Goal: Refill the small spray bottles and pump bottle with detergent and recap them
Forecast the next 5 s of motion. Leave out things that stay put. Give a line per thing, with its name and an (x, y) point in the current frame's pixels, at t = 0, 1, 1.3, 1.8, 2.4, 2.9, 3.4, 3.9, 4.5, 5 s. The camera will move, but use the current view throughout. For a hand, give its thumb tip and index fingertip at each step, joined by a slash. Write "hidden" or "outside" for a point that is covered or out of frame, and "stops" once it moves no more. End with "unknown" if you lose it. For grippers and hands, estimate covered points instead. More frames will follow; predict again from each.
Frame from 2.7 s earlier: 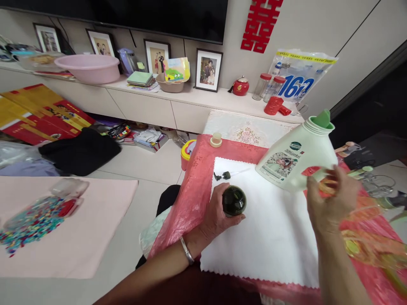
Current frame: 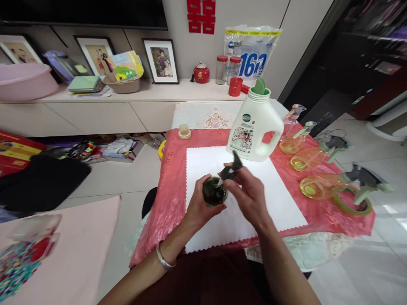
black pump head with tube: (231, 169) (218, 181) (218, 183) (216, 182) (216, 182) (217, 184) (216, 185) stops
left hand: (227, 205)/(210, 176) (223, 205)/(208, 175) (217, 200)/(215, 178) (214, 188)/(214, 182) (214, 187)/(211, 177) (215, 188)/(211, 182) stops
right hand: (225, 180)/(225, 169) (216, 188)/(216, 181) (215, 188)/(217, 182) (222, 191)/(214, 182) (221, 189)/(213, 180) (218, 191)/(212, 179) (219, 190)/(217, 184) (219, 191)/(216, 185) (219, 191)/(216, 185) (219, 193)/(210, 184)

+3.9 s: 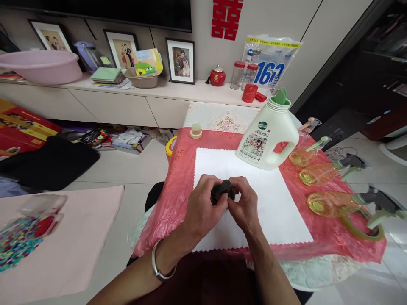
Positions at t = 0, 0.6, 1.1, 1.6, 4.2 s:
dark green pump bottle: (223, 196) (222, 196) (222, 198) (222, 198) (296, 181)
black pump head with tube: (224, 188) (224, 186) (225, 185) (224, 185) (318, 171)
left hand: (222, 194)/(223, 187) (222, 192)/(223, 185) (223, 192)/(221, 186) (226, 192)/(219, 188) (216, 206)/(225, 201)
right hand: (227, 194)/(225, 188) (227, 194)/(225, 188) (227, 196)/(220, 186) (224, 196)/(224, 190) (281, 180)/(319, 175)

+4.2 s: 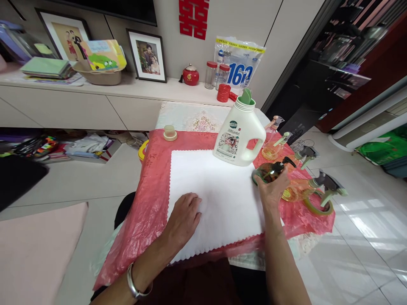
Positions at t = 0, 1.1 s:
right hand: (256, 175)/(285, 166) (260, 188)/(281, 182)

